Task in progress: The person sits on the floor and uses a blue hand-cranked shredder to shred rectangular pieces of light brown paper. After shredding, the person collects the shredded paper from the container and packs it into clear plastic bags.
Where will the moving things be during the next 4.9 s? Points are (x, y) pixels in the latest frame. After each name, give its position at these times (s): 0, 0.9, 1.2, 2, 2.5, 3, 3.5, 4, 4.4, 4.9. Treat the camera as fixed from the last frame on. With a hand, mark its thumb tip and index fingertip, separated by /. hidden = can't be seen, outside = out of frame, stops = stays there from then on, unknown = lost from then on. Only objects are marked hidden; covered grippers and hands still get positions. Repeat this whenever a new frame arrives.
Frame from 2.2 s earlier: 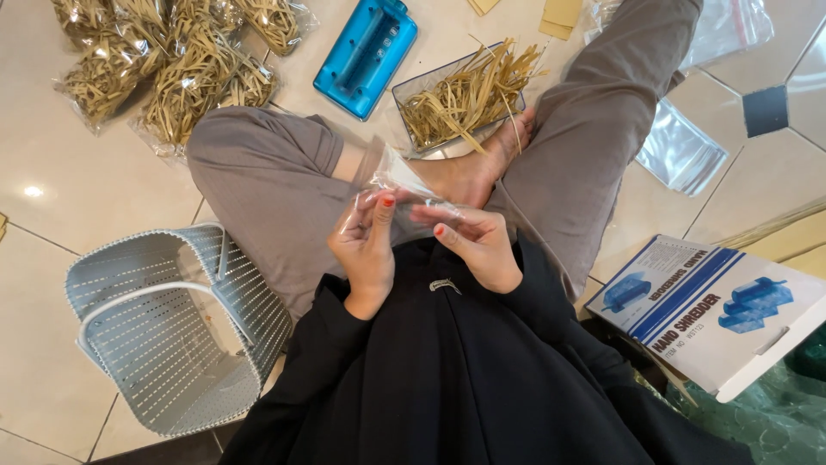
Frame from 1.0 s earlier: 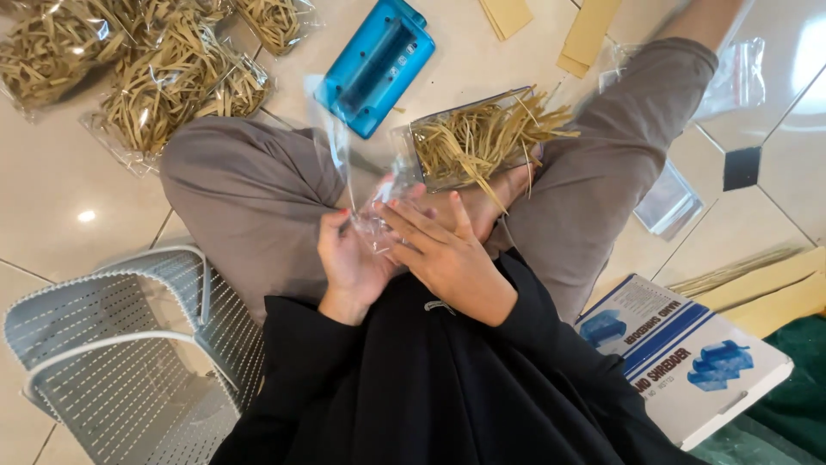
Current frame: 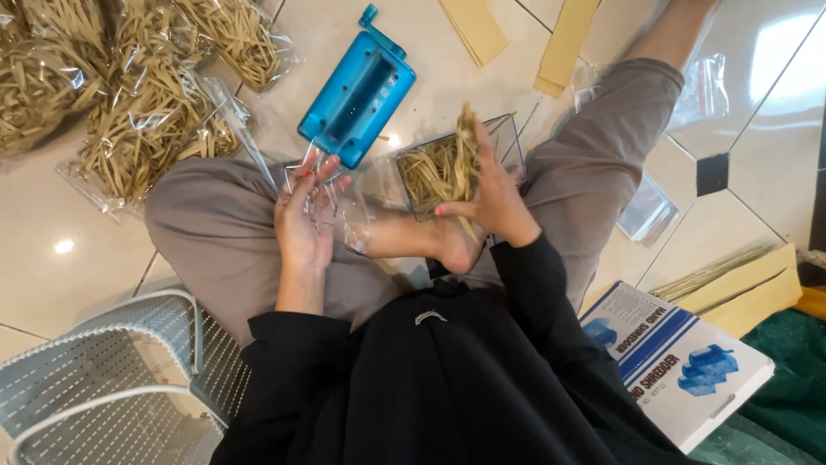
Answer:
clear plastic bag: (287, 168) (285, 101) (300, 81) (355, 61) (426, 63) (440, 99) (426, 112) (443, 97) (450, 86) (441, 91)
bunch of shredded brown paper: (445, 168) (451, 175) (454, 173) (471, 175) (468, 184) (466, 184) (447, 184) (447, 180) (458, 184) (462, 182)
left hand: (311, 176)/(312, 166) (352, 138)/(334, 113) (363, 113)/(355, 91) (406, 119)/(400, 91) (414, 131)/(365, 107) (451, 152)/(456, 146) (469, 161)/(469, 154) (450, 154)/(438, 151) (483, 168)/(484, 154) (457, 150)/(451, 161)
right hand: (427, 217)/(474, 116) (465, 174)/(468, 156) (450, 194)/(442, 164) (461, 177)/(449, 148) (465, 179)/(455, 158) (467, 170)/(457, 164) (464, 189)/(460, 167) (455, 177)/(457, 155) (462, 166)/(460, 158) (455, 167)/(459, 157)

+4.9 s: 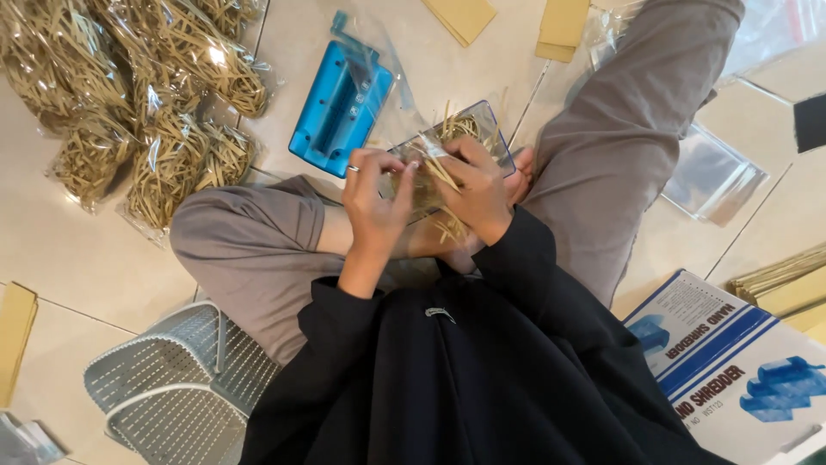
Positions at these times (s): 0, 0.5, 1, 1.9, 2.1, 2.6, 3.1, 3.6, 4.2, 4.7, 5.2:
clear plastic bag: (387, 97) (415, 117) (382, 97) (355, 106) (349, 112) (348, 115) (332, 113) (353, 107) (341, 120) (309, 124) (294, 116)
bunch of shredded brown paper: (436, 183) (440, 180) (438, 185) (407, 142) (404, 143) (389, 138) (374, 138) (375, 126) (365, 135) (346, 138) (352, 136)
left hand: (407, 157)/(399, 170) (442, 171)/(437, 168) (419, 153)/(418, 117) (428, 129)/(411, 115) (425, 132)/(423, 128) (419, 135)/(421, 127) (374, 110)/(373, 102) (421, 129)/(424, 126) (431, 154)/(435, 164) (398, 151)/(395, 144) (380, 143)/(380, 147)
right hand: (427, 169)/(430, 158) (440, 157)/(437, 142) (431, 160)/(439, 143) (472, 178)/(438, 156) (451, 195)/(431, 160) (421, 179)/(423, 144) (422, 180)/(422, 148) (414, 205)/(406, 196) (425, 219)/(419, 190) (424, 221)/(435, 154) (438, 174)/(433, 123)

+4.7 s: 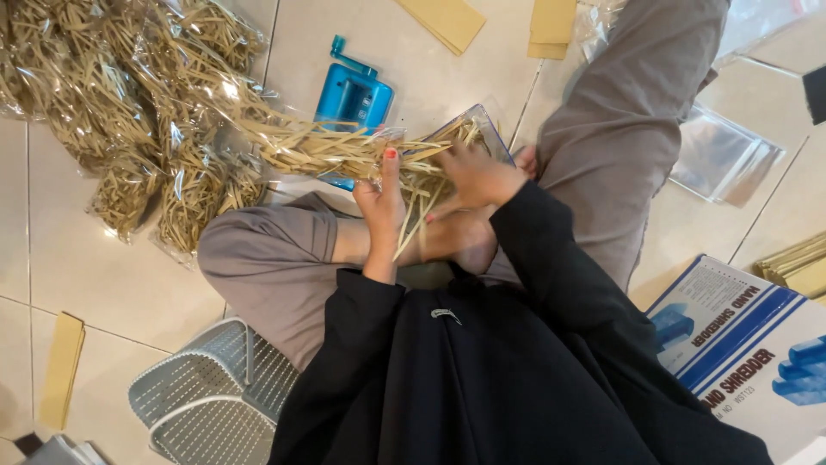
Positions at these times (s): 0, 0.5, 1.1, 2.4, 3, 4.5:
clear plastic bag: (310, 142) (297, 136) (336, 99) (300, 131) (313, 121) (314, 127)
bunch of shredded brown paper: (346, 152) (350, 150) (359, 118) (361, 145) (352, 138) (340, 139)
left hand: (396, 160)/(393, 154) (378, 154)/(380, 157) (436, 129)/(434, 126) (348, 124)/(360, 106) (393, 129)/(397, 127) (378, 137)/(397, 133)
right hand: (427, 225)/(433, 159) (434, 178)/(424, 129) (453, 179)/(445, 158) (422, 189)/(425, 137) (412, 192)/(411, 191) (411, 217)/(398, 181)

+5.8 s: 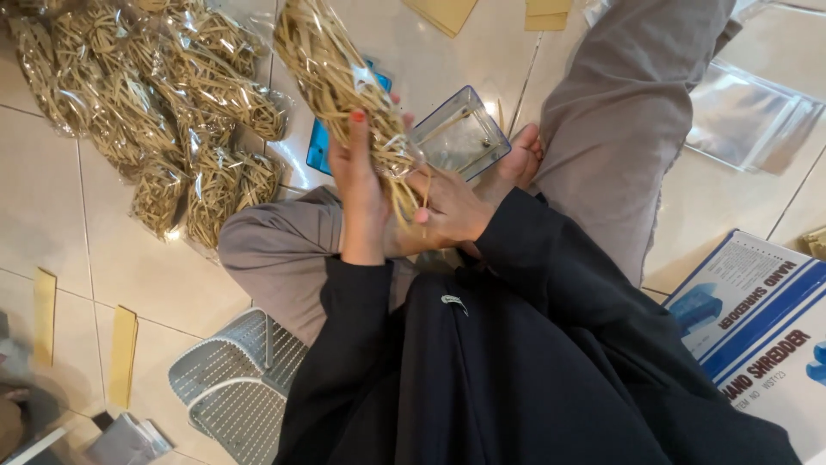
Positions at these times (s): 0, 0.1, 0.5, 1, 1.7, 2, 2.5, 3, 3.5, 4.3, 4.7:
clear plastic bag: (342, 84) (349, 89) (356, 107) (274, 143) (277, 139) (262, 148) (276, 148) (266, 158) (260, 157) (271, 155) (269, 155)
bunch of shredded brown paper: (342, 88) (349, 92) (356, 110) (277, 146) (280, 140) (265, 149) (279, 149) (268, 159) (263, 159) (273, 156) (269, 157)
left hand: (357, 112)/(353, 94) (374, 116)/(372, 100) (403, 145)/(392, 126) (285, 150)/(302, 126) (287, 148)/(317, 116) (272, 158)/(303, 123) (281, 158)/(303, 128) (268, 165)/(294, 136) (260, 165)/(287, 135) (270, 160)/(294, 135) (260, 163)/(274, 134)
right hand: (418, 230)/(397, 187) (429, 226)/(407, 188) (411, 195)/(397, 185) (450, 119)/(447, 129) (458, 272)/(444, 253) (397, 233)/(378, 220) (394, 196)/(394, 180) (398, 214)/(397, 205) (435, 184)/(430, 187) (399, 245)/(394, 203) (419, 206)/(412, 208)

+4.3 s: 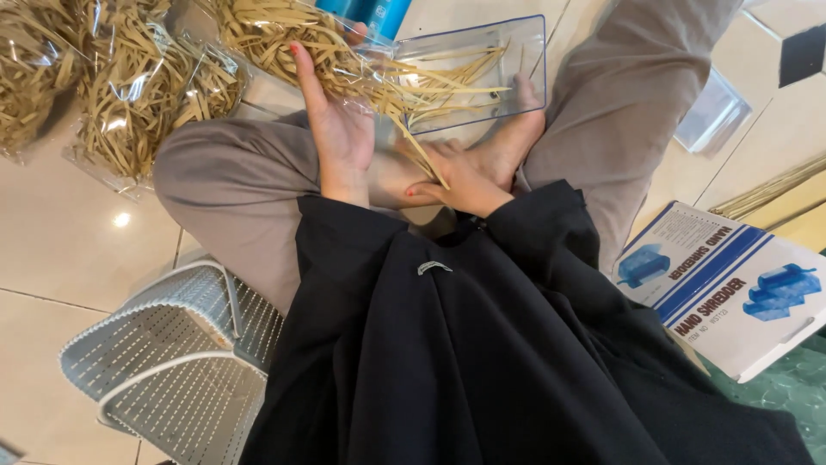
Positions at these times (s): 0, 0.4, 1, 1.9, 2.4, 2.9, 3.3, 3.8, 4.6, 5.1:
clear plastic bag: (297, 45) (292, 45) (283, 34) (285, 33) (289, 32) (281, 34) (325, 41) (367, 39) (399, 86) (416, 103)
bunch of shredded brown paper: (299, 48) (292, 48) (283, 36) (288, 36) (291, 37) (284, 37) (326, 41) (367, 44) (396, 88) (416, 104)
clear plastic shredder container: (471, 76) (471, 76) (463, 96) (471, 95) stops
left hand: (297, 53)/(332, 24) (279, 54)/(303, 16) (277, 49)/(304, 17) (289, 47)/(316, 19) (291, 46)/(321, 15) (294, 49)/(323, 23) (372, 52)/(364, 55) (441, 79)/(409, 60) (408, 84)/(366, 61) (391, 81)/(371, 64)
right hand: (408, 194)/(404, 144) (466, 148)/(457, 149) (442, 158)/(442, 149) (531, 60)/(521, 55) (512, 66)/(510, 64) (470, 89)/(460, 80) (434, 147)/(443, 114) (441, 169)/(439, 112) (478, 118)/(450, 118) (484, 139)/(459, 134)

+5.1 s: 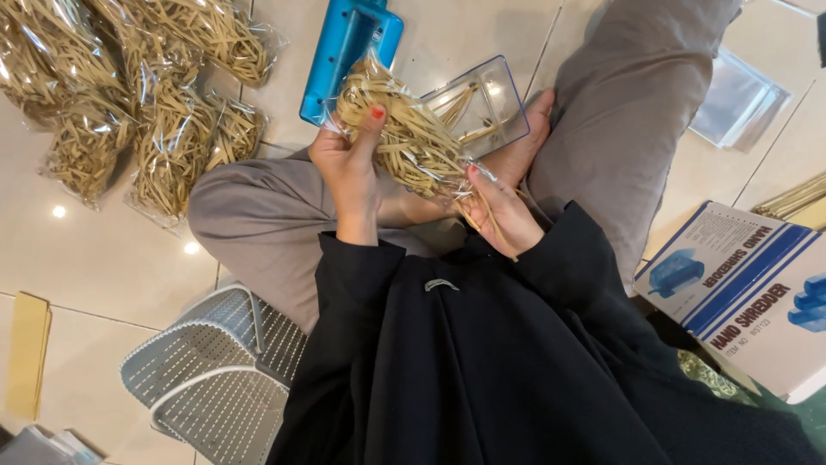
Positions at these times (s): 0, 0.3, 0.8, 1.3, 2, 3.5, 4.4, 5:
clear plastic bag: (403, 133) (399, 136) (319, 119) (312, 113) (311, 113) (316, 115) stops
bunch of shredded brown paper: (403, 134) (399, 139) (313, 119) (305, 113) (306, 113) (311, 115) stops
left hand: (378, 116)/(360, 103) (357, 110)/(346, 100) (291, 107)/(316, 92) (288, 104)/(319, 89) (292, 100)/(319, 91) stops
right hand: (467, 160)/(446, 157) (464, 157)/(443, 154) (489, 107)/(462, 107) (449, 133)/(442, 118) (443, 139)/(456, 131) (415, 143)/(410, 129) (436, 168)/(442, 163) (453, 159)/(471, 144)

